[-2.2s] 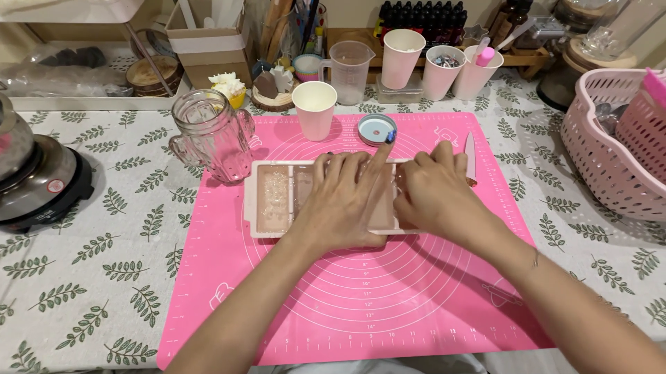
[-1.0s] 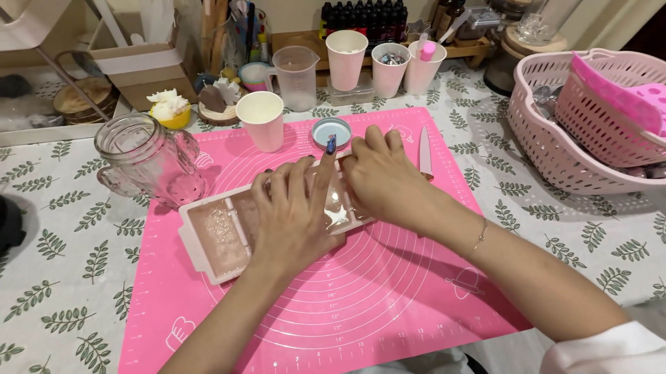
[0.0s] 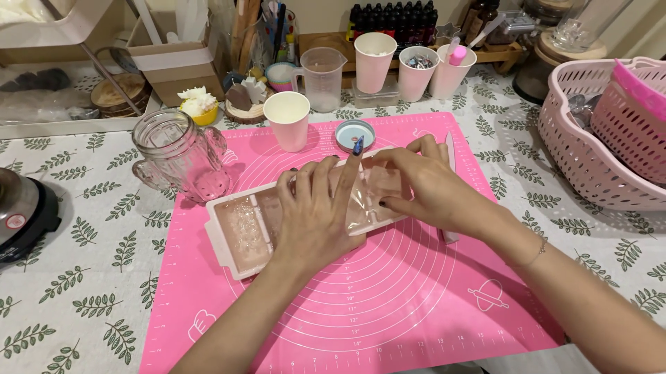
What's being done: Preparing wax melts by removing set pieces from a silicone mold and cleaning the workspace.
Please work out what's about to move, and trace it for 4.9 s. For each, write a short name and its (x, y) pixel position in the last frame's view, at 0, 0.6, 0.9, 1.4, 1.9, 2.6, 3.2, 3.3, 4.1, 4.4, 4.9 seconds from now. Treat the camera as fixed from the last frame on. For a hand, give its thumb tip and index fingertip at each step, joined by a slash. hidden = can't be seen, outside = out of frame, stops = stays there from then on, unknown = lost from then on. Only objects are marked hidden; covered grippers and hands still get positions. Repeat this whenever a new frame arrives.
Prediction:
pale pink silicone mold: (312, 210) (314, 208) (314, 208) (312, 208) (312, 207) (311, 206) (278, 203) (278, 207) (280, 213) stops
clear wax block: (385, 185) (390, 189) (394, 191) (405, 194) (407, 188) (429, 164) (417, 181) (406, 177) (407, 123) (409, 132) (400, 170)
left hand: (358, 234)/(353, 154) (360, 233)/(352, 153) (359, 232)/(351, 153) (362, 235)/(351, 151) (363, 235)/(350, 149) (362, 236)/(341, 141) (329, 221)/(281, 118) (331, 226)/(287, 119) (327, 241)/(296, 132) stops
right hand: (389, 207)/(375, 161) (393, 202)/(382, 174) (400, 208)/(387, 170) (407, 207)/(400, 172) (410, 200)/(400, 162) (440, 161)/(428, 127) (422, 154)/(408, 154) (411, 152)/(399, 155) (408, 127)/(404, 106) (410, 137)/(407, 116) (410, 189)/(402, 160)

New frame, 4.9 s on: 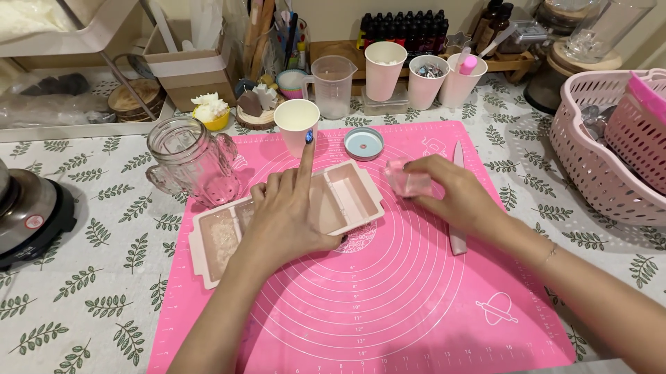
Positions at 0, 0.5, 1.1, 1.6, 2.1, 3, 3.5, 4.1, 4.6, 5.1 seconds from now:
pale pink silicone mold: (287, 221) (288, 220) (300, 210) (298, 216) (289, 220) (294, 221) (299, 220) (304, 216) stops
left hand: (336, 250)/(305, 141) (335, 248)/(306, 141) (350, 249)/(315, 139) (318, 263)/(288, 172) (315, 258)/(287, 177) (319, 257)/(286, 178) (6, 286)/outside (40, 264)/outside (38, 275)/outside (28, 274)/outside
right hand: (417, 199)/(409, 170) (411, 221)/(412, 166) (381, 189)/(378, 152) (380, 193)/(374, 163) (324, 230)/(321, 183) (324, 230)/(318, 186) (324, 228)/(316, 191) (334, 222)/(320, 190) stops

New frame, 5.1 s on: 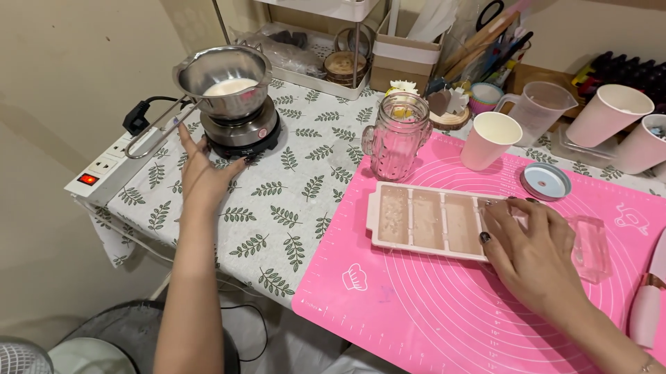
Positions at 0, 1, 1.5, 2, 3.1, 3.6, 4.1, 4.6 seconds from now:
left hand: (245, 166)/(175, 124) (249, 168)/(172, 127) (260, 164)/(223, 135) (273, 198)/(226, 170) (468, 267)/(464, 180) (468, 263)/(479, 180) (466, 259)/(482, 179) (468, 259)/(485, 180)
right hand: (490, 245)/(490, 209) (488, 244)/(489, 209) (488, 245)/(488, 210) (484, 245)/(491, 203) (487, 238)/(501, 202) (489, 243)/(501, 203) (499, 231)/(503, 203) (500, 220)/(506, 201)

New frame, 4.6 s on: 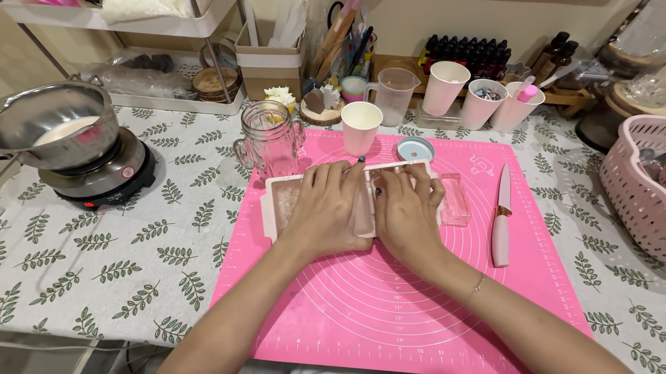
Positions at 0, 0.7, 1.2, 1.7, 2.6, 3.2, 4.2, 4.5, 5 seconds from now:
clear wax block: hidden hidden hidden hidden hidden (384, 196) (391, 201) (393, 204) (402, 210)
right hand: (380, 195)/(381, 177) (381, 200)/(376, 182) (377, 188)/(381, 173) (373, 185)/(383, 176) (380, 200)/(383, 182) (378, 204)/(380, 189) (387, 209)/(383, 180) (396, 218)/(380, 182) (406, 228)/(393, 197)

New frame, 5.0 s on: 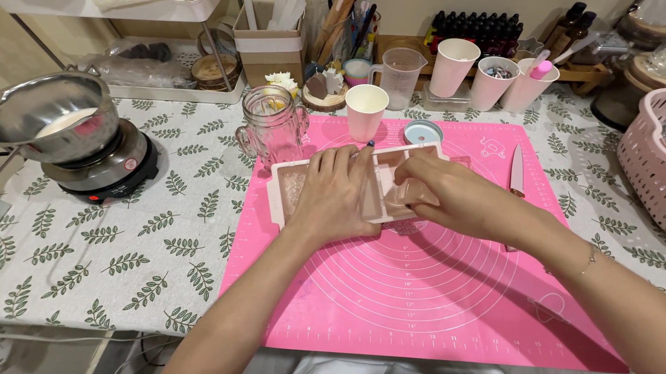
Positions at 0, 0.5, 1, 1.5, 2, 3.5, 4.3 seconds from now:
pale pink silicone mold: (360, 188) (360, 189) (360, 189) (360, 190) (341, 180) (372, 203) (419, 283)
clear wax block: (410, 193) (416, 196) (419, 194) (432, 174) (507, 139) hidden (431, 193)
left hand: (373, 228)/(364, 146) (374, 228)/(364, 146) (373, 227)/(363, 147) (374, 227)/(363, 149) (356, 220)/(341, 139) (377, 247)/(363, 155) (367, 346)/(355, 215)
right hand: (414, 212)/(401, 180) (420, 211)/(407, 183) (427, 207)/(409, 173) (433, 175)/(428, 145) (513, 136)/(507, 114) (496, 205)/(486, 191) (422, 289)/(416, 250)

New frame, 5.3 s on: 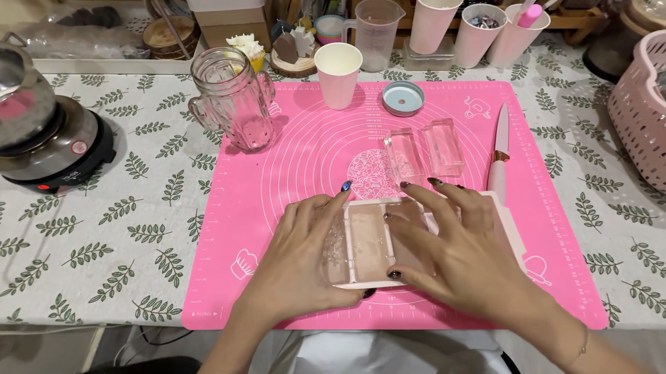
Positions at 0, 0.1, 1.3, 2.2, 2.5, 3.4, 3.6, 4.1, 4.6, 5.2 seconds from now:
pale pink silicone mold: (408, 240) (407, 240) (409, 241) (410, 242) (409, 239) (412, 243) (413, 244) (398, 220) (393, 194) (390, 196)
left hand: (358, 297)/(341, 190) (355, 296)/(340, 191) (359, 297)/(342, 191) (358, 297)/(343, 189) (357, 297)/(338, 185) (357, 298)/(340, 189) (357, 298)/(339, 189) (349, 274)/(331, 170) (336, 244)/(327, 153) (340, 245)/(327, 151)
right hand: (397, 271)/(393, 219) (399, 270)/(394, 224) (390, 289)/(402, 209) (386, 243)/(402, 208) (380, 227)/(398, 213) (396, 228)/(396, 213) (380, 229)/(399, 216) (384, 195)/(401, 198) (367, 178)/(390, 170) (375, 188)/(385, 177)

